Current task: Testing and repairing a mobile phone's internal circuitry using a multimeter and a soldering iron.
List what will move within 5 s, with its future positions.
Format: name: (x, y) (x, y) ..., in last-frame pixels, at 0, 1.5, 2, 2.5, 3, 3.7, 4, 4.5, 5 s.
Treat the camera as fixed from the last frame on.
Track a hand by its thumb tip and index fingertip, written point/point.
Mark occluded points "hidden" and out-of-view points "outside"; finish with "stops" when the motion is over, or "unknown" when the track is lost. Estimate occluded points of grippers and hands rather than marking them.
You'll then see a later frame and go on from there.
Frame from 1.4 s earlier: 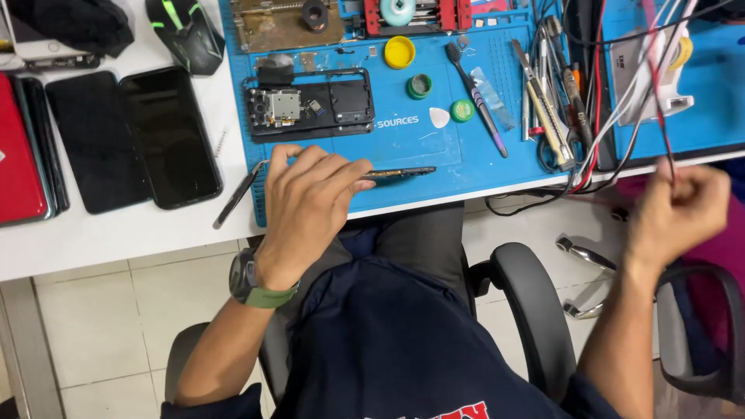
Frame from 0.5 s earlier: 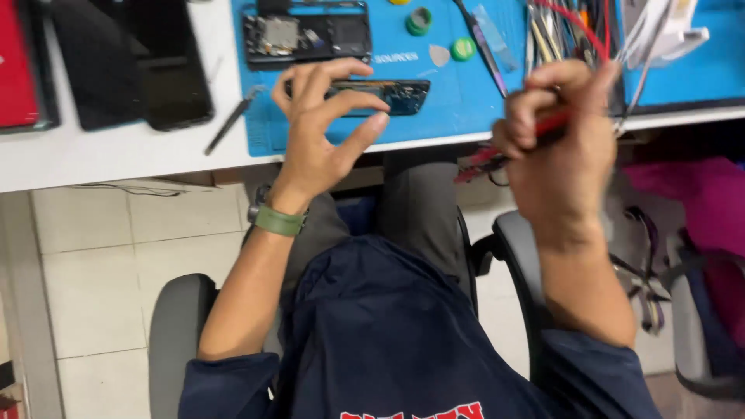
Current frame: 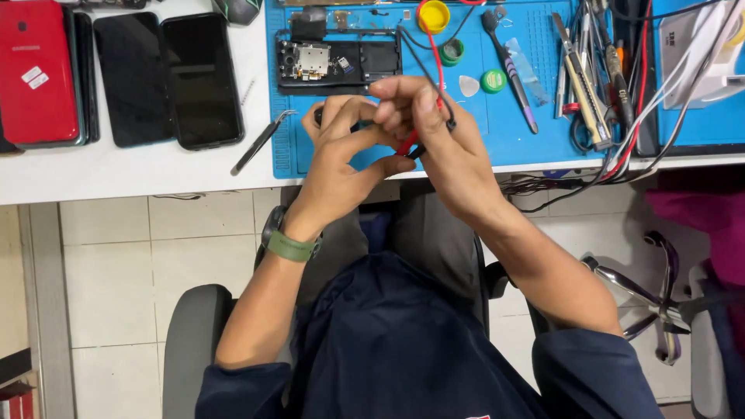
opened phone body with exposed circuitry: (370, 121) (385, 108) stops
red multimeter probe with red lead: (409, 143) (381, 148) (385, 147) (381, 147) (381, 148) stops
black multimeter probe with red tip: (434, 135) (535, 83) (526, 51) (496, 74) (492, 89) (491, 96) stops
left hand: (413, 162)/(404, 152) (412, 126)/(409, 125) (411, 127)/(409, 124) (400, 123)/(409, 125) (398, 122)/(408, 127) (397, 122)/(408, 127) (398, 122)/(407, 128) (407, 125)/(408, 128) (407, 128)/(409, 130)
right hand: (426, 97)/(375, 92) (482, 75)/(482, 75) (502, 55)/(466, 82) (431, 81)/(424, 91) (421, 92)/(422, 92) stops

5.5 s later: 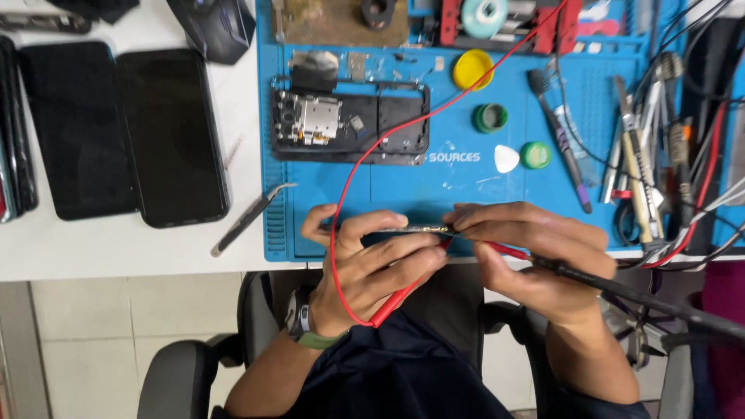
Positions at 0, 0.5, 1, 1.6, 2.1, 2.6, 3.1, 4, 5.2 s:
opened phone body with exposed circuitry: (413, 230) (412, 223) (409, 223) (412, 223) (418, 229) (417, 230) (413, 223) (416, 222) (426, 239)
black multimeter probe with red tip: (570, 272) (524, 298) (491, 295) (496, 301) (507, 317) (513, 322) (497, 303) (498, 305) outside
left hand: (442, 255)/(440, 258) (419, 252)/(439, 253) (414, 247)/(434, 251) (414, 255)/(436, 254) (442, 260)/(439, 261) (434, 263)/(442, 260) (413, 255)/(439, 255) (417, 259)/(438, 258) (425, 283)/(425, 265)
right hand: (468, 244)/(470, 239) (457, 265)/(478, 263) (436, 269)/(454, 252) (435, 268)/(460, 262) (446, 266)/(466, 271) (447, 275)/(472, 274) (437, 260)/(463, 260) (437, 261)/(462, 264) (406, 335)/(369, 305)

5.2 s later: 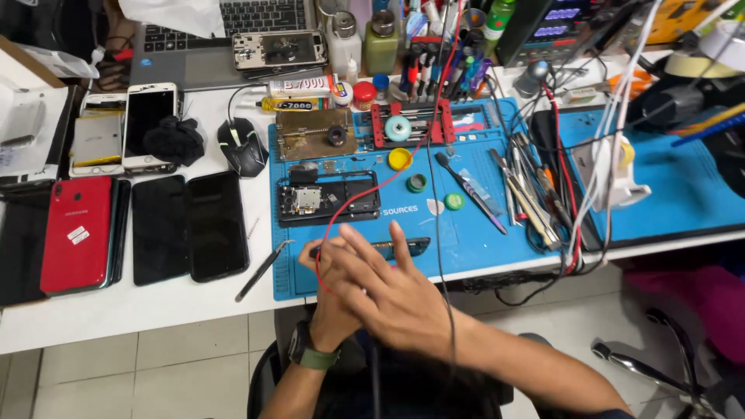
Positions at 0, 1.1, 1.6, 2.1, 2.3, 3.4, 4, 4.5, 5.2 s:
green-handled soldering iron: hidden hidden hidden hidden (448, 285) (414, 285) (421, 289) (419, 287) (411, 282)
left hand: (378, 278)/(377, 268) (377, 253)/(369, 245) (377, 254)/(370, 242) (362, 249)/(368, 238) (364, 248)/(366, 237) (353, 257)/(359, 246) stops

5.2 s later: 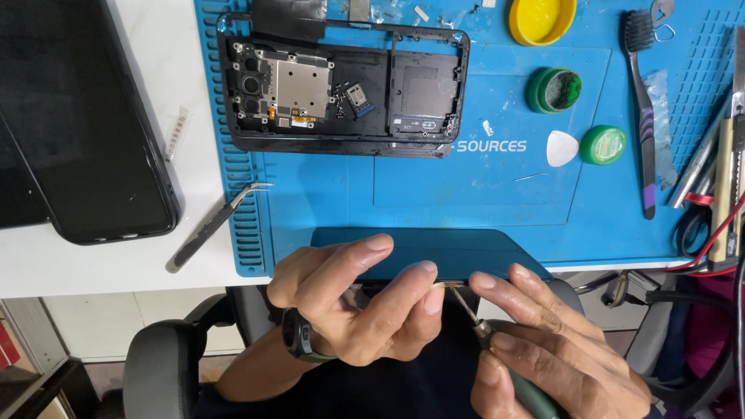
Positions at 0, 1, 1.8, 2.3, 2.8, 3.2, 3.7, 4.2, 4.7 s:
opened phone body with exposed circuitry: (433, 278) (435, 279) (435, 281) (442, 240) (438, 241) (438, 232) (436, 256) (433, 263) (434, 274)
green-handled soldering iron: (526, 389) (527, 394) (530, 401) (530, 342) (542, 336) (548, 339) (621, 381) (582, 362) (523, 348)
left hand: (423, 302)/(430, 268) (425, 303)/(431, 271) (421, 297)/(435, 269) (451, 246)/(438, 214) (489, 253)/(436, 210) (489, 250)/(433, 204) (478, 262)/(429, 228) (473, 273)/(429, 238) (415, 257)/(432, 257)
right hand: (488, 351)/(494, 329) (491, 362)/(496, 333) (496, 368)/(497, 344) (491, 303)/(501, 296) (505, 298)/(515, 295) (511, 304)/(522, 297) (572, 346)/(596, 337) (543, 364)/(570, 338) (498, 366)/(506, 320)

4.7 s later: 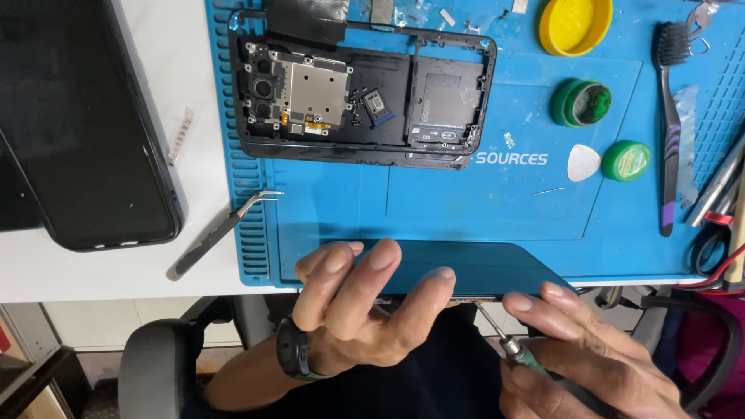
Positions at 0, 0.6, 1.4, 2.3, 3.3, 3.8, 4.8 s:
opened phone body with exposed circuitry: (448, 293) (450, 293) (451, 293) (450, 293) (450, 293) (462, 299) (467, 324)
left hand: (431, 276)/(450, 280) (433, 277)/(451, 281) (438, 278)/(450, 281) (434, 273)/(451, 279) (446, 288)/(450, 280) (459, 311)/(464, 284) (458, 350)/(449, 299)
right hand: (512, 390)/(521, 343) (513, 389)/(519, 345) (507, 391)/(513, 356) (513, 392)/(522, 339) (511, 379)/(531, 315) outside/(713, 339) unknown

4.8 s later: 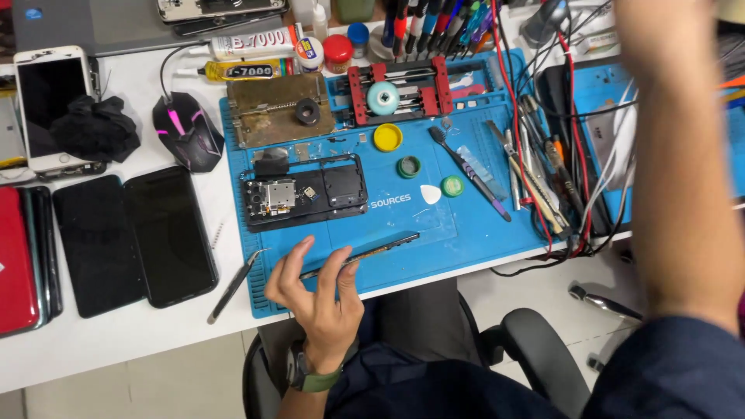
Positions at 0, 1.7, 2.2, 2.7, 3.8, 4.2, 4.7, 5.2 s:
red multimeter probe with red lead: hidden hidden hidden hidden (695, 333) (398, 304) (379, 279) (352, 260)
black multimeter probe with red tip: hidden hidden hidden hidden (692, 321) (427, 317) (515, 301) (582, 255)
left hand: (354, 266)/(349, 249) (351, 263)/(346, 248) (347, 265)/(345, 251) (358, 270)/(351, 254) (347, 261)/(362, 245) (381, 314)/(378, 288) (387, 282)/(385, 277) (353, 263)/(360, 249)

